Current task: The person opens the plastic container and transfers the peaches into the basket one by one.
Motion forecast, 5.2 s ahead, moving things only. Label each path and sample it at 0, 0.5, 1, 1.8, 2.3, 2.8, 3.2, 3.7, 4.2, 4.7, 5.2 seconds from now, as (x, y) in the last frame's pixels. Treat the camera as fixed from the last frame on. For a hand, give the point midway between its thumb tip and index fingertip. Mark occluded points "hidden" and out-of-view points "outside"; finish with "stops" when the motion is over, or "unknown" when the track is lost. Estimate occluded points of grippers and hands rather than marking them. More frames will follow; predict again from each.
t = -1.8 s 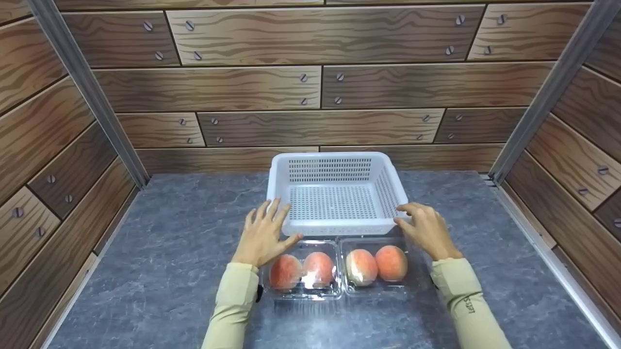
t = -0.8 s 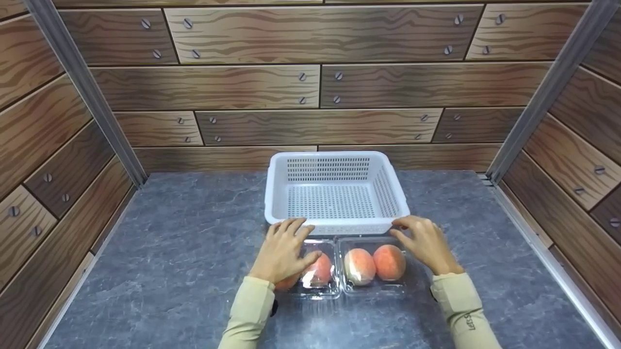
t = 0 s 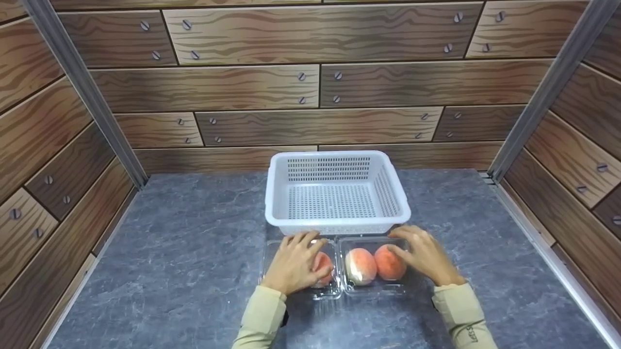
left hand: (337, 254) (348, 265) (357, 274) (358, 276) (359, 276) (362, 276) (368, 276) (373, 274) (375, 273) stops
right hand: (394, 245) (395, 252) (393, 259) (393, 260) (395, 261) (405, 271) (406, 274) (408, 273) (408, 271) (412, 270) (413, 268)

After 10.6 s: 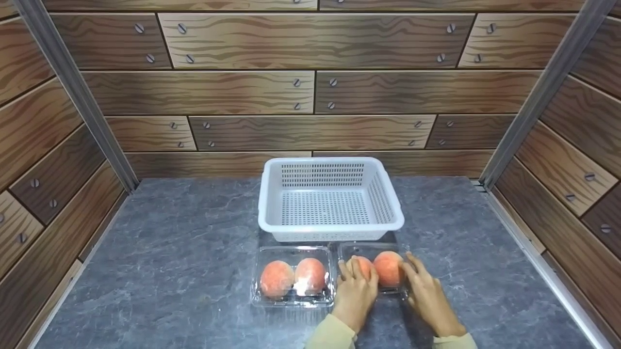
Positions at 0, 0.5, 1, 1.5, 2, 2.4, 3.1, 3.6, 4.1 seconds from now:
left hand: (375, 276) (372, 278) (373, 276) (375, 267) (375, 264) (370, 261) (368, 255) (365, 252) (361, 249)
right hand: (414, 276) (413, 274) (415, 270) (413, 262) (412, 256) (411, 254) (411, 246) (415, 242) (423, 239)

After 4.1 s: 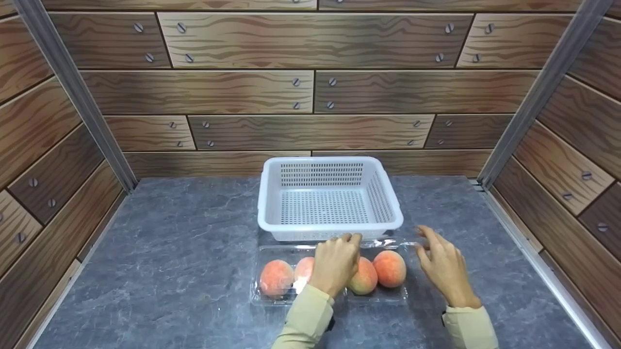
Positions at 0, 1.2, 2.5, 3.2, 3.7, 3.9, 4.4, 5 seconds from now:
left hand: (361, 248) (352, 245) (357, 281) (359, 281) (356, 287) stops
right hand: (422, 238) (420, 253) (398, 261) (391, 265) stops

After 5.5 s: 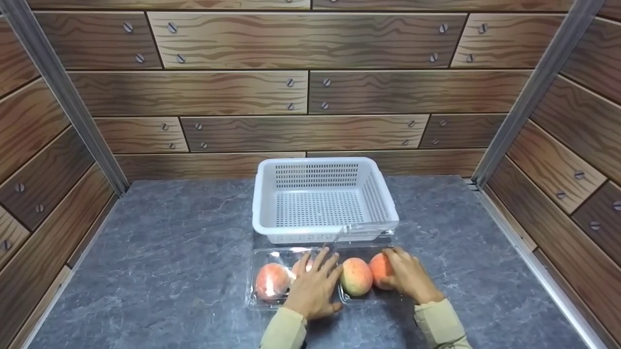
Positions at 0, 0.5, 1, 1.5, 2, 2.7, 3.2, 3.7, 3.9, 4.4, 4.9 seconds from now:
orange-red peach: (384, 270) (385, 271) (385, 272) (385, 265) (392, 259) (402, 259) (413, 262) (425, 259) (426, 254) (429, 243) (429, 233)
right hand: (387, 267) (387, 266) (386, 270) (387, 264) (393, 258) (402, 259) (412, 261) (424, 258) (426, 253) (428, 243) (428, 233)

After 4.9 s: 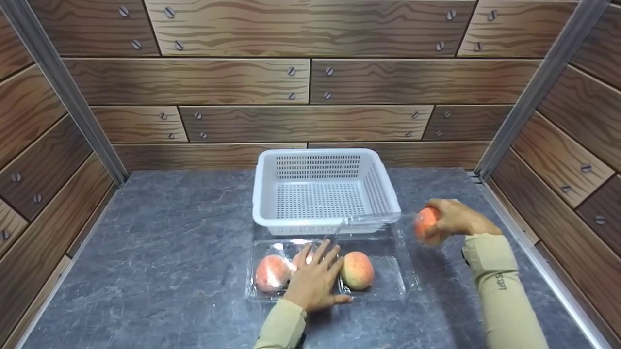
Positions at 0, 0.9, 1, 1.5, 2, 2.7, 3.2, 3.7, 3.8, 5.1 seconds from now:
orange-red peach: (431, 226) (423, 203) (422, 200) (412, 196) (405, 190) (392, 184) (383, 181) (377, 181) (377, 182) (371, 203)
right hand: (431, 226) (426, 207) (424, 204) (413, 198) (406, 192) (394, 185) (385, 181) (380, 182) (380, 184) (374, 203)

